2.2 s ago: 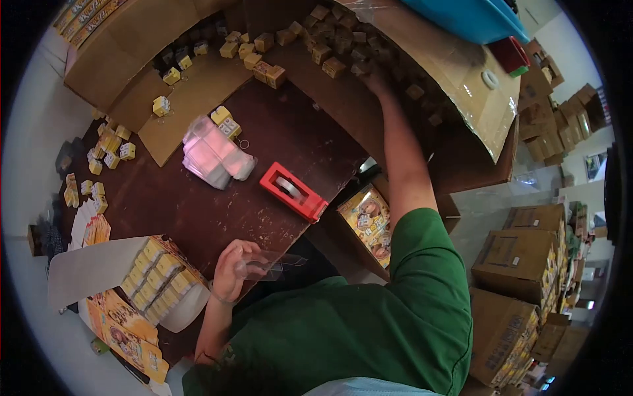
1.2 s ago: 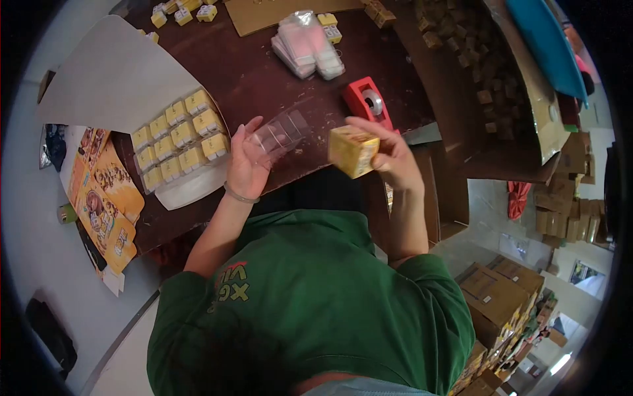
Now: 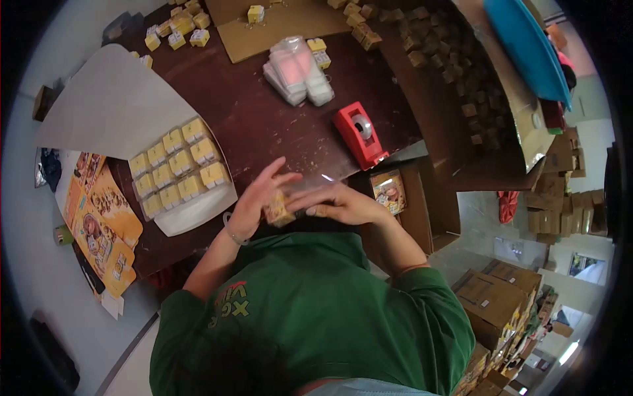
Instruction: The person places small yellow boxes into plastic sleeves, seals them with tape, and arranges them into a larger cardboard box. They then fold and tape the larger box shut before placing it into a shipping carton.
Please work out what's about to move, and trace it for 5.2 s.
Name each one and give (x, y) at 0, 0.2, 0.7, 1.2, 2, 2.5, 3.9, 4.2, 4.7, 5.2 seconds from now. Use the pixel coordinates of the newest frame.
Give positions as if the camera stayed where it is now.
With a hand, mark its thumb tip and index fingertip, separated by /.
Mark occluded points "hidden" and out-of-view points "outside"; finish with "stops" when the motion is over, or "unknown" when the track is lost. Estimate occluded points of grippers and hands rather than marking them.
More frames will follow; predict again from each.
clear plastic sleeve: (295, 201) (296, 213) (282, 157) (283, 160) (278, 175) (278, 181) (280, 181) (281, 183) (305, 167) (354, 159)
small yellow printed box: (278, 208) (290, 226) (280, 155) (282, 157) (278, 173) hidden hidden hidden hidden hidden
yellow and white cube keychain: hidden hidden hidden (331, 0) (289, 134) (280, 178) (279, 182) (282, 183) (318, 170) (354, 158)
left hand: (271, 183)/(288, 162) (299, 216)/(307, 175) (289, 163)/(273, 140) (290, 163)/(274, 141) (284, 183)/(272, 159) (285, 189)/(273, 165) (260, 169)/(275, 156) (289, 193)/(283, 165) (313, 170)/(308, 134) (358, 166)/(364, 147)
right hand: (309, 217)/(291, 209) (320, 222)/(298, 221) (338, 5)/outside (333, 2)/outside (295, 150)/(289, 123) (284, 185)/(267, 162) (277, 177)/(277, 168) (278, 175)/(283, 164) (317, 181)/(305, 156) (378, 152)/(380, 151)

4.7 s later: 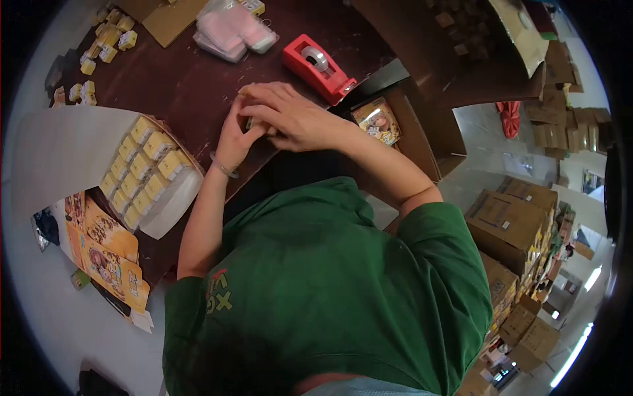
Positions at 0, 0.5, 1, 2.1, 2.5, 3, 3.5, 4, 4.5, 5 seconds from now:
clear plastic sleeve: (257, 124) (313, 97) (313, 97) (294, 110) (320, 101) (319, 98) (297, 122) (153, 225) (150, 232) (152, 232)
small yellow printed box: hidden hidden hidden (295, 109) (322, 100) (321, 96) (292, 115) hidden hidden hidden
yellow and white cube keychain: (276, 121) (313, 96) (313, 97) hidden hidden hidden (306, 133) (152, 227) (148, 232) (149, 234)
left hand: (268, 123)/(253, 86) (321, 103)/(323, 81) (322, 102)/(322, 82) (300, 113)/(298, 88) (325, 107)/(331, 85) (325, 98)/(327, 79) (276, 98)/(288, 93) (128, 255)/(125, 238) (131, 249)/(138, 218) (135, 249)/(140, 219)
right hand: (275, 134)/(248, 112) (342, 81)/(344, 80) (347, 94)/(345, 98) (301, 130)/(299, 95) (348, 77)/(350, 77) (336, 111)/(332, 104) (310, 138)/(299, 119) (167, 234)/(138, 219) (165, 233)/(137, 234) (178, 228)/(166, 223)

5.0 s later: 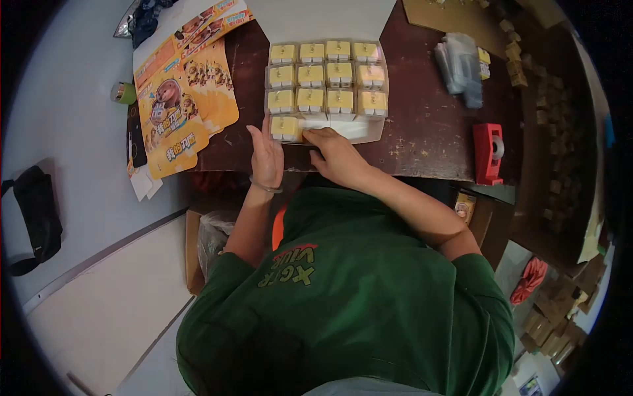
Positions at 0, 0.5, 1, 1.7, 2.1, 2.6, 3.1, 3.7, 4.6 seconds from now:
clear plastic sleeve: hidden (484, 57) (461, 81) (433, 161) (417, 185) (408, 191) (409, 187) (426, 174) (433, 140)
left hand: (249, 126)/(273, 108) (255, 129)/(237, 111) (447, 128)/(438, 92) (429, 182)/(430, 163) (414, 179)/(421, 180) (405, 191)/(416, 179) (410, 197)/(410, 168) (429, 184)/(423, 148) (425, 112)/(429, 123)
right hand: (314, 153)/(306, 138) (455, 57)/(457, 54) (488, 83)/(484, 88) (438, 183)/(439, 173) (444, 168)/(443, 154) (417, 180)/(417, 166) (421, 186)/(417, 174) (434, 186)/(435, 172) (537, 88)/(543, 86)

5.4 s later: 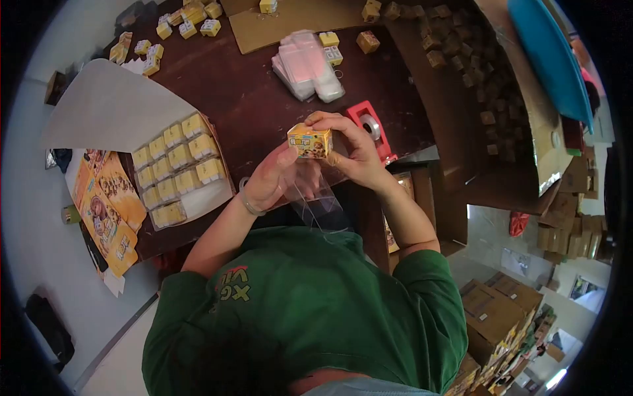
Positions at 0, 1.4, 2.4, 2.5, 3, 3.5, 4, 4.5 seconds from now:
clear plastic sleeve: (311, 191) (274, 171) (281, 189) (284, 189) (284, 199) (289, 149) (295, 154) (291, 172)
small yellow printed box: (310, 142) (295, 169) (298, 190) (300, 189) (273, 195) (282, 152) (293, 152) (289, 170)
yellow and white cube keychain: (268, 5) (268, 5) (268, 5) (268, 5) (268, 5) (268, 5) (268, 4) (281, 113)
left hand: (290, 146)/(316, 148) (250, 158)/(257, 140) (255, 171)/(264, 165) (260, 174)/(268, 166) (259, 171)/(282, 164) (291, 165)/(276, 141) (293, 167)/(281, 138) (289, 182)/(278, 158)
right hand: (321, 158)/(314, 125) (304, 189)/(308, 163) (301, 189)/(307, 183) (304, 190)/(312, 186) (296, 222)/(283, 199) (324, 64)/(316, 53) (263, 6)/(275, 3) (279, 104)/(278, 112)

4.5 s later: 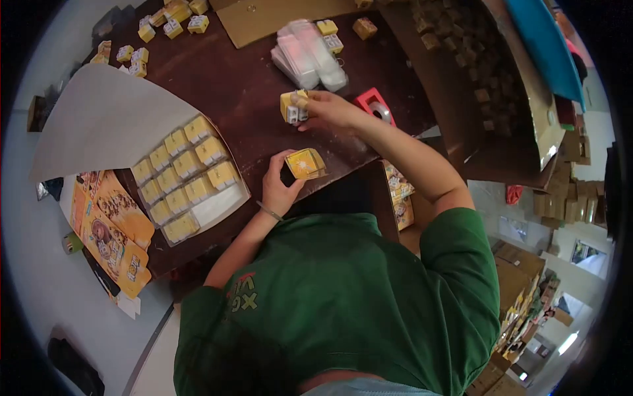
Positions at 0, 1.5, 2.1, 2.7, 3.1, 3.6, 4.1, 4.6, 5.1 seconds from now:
clear plastic sleeve: (306, 165) (308, 185) (303, 184) (306, 191) (305, 182) (339, 155) (375, 154) (368, 151) (354, 153)
small yellow printed box: (304, 164) hidden hidden hidden hidden hidden hidden hidden (358, 158)
yellow and white cube keychain: (294, 107) (313, 190) (306, 191) (308, 200) (308, 189) (350, 160) (393, 156) (384, 153) (364, 153)
left hand: (304, 176)/(290, 153) (306, 175)/(309, 161) (302, 179)/(303, 167) (310, 202)/(304, 172) (314, 190)/(300, 160) (339, 159)/(339, 123) (380, 161)/(385, 145) (373, 154)/(377, 138) (359, 143)/(364, 136)
right hand: (291, 98)/(288, 106) (328, 207)/(326, 198) (307, 188)/(302, 174) (306, 189)/(307, 184) (303, 177)/(316, 158) (354, 170)/(357, 149) (400, 141)/(399, 139) (392, 158)/(389, 159) (355, 169)/(368, 152)

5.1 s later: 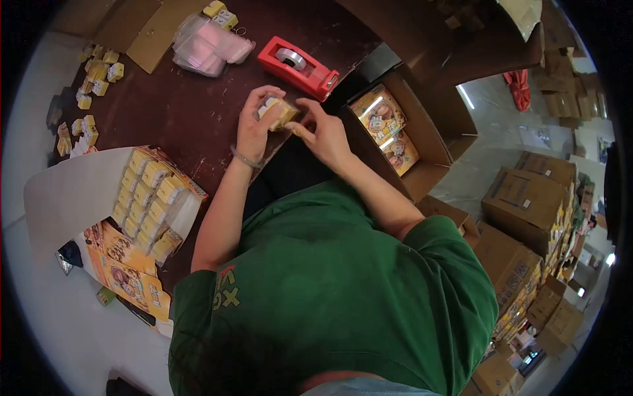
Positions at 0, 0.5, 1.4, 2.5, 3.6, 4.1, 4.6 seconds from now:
clear plastic sleeve: (277, 113) (280, 105) (294, 101) (191, 215) (183, 198) stops
small yellow printed box: (284, 116) (281, 104) (295, 99) hidden hidden hidden hidden
yellow and white cube keychain: (270, 110) hidden hidden (189, 216) (181, 199) stops
clear plastic sleeve: hidden hidden hidden hidden (200, 41) (211, 146) (238, 177)
left hand: (271, 101)/(277, 90) (282, 107)/(281, 82) (293, 97)/(299, 77) (186, 240)/(167, 232) (191, 220)/(178, 208) (203, 155)/(206, 121) (243, 189)/(251, 156)
right hand: (288, 129)/(300, 104) (294, 116)/(291, 80) (308, 109)/(309, 94) (187, 222)/(161, 208) (203, 43)/(222, 23) (217, 133)/(218, 125) (244, 152)/(238, 144)

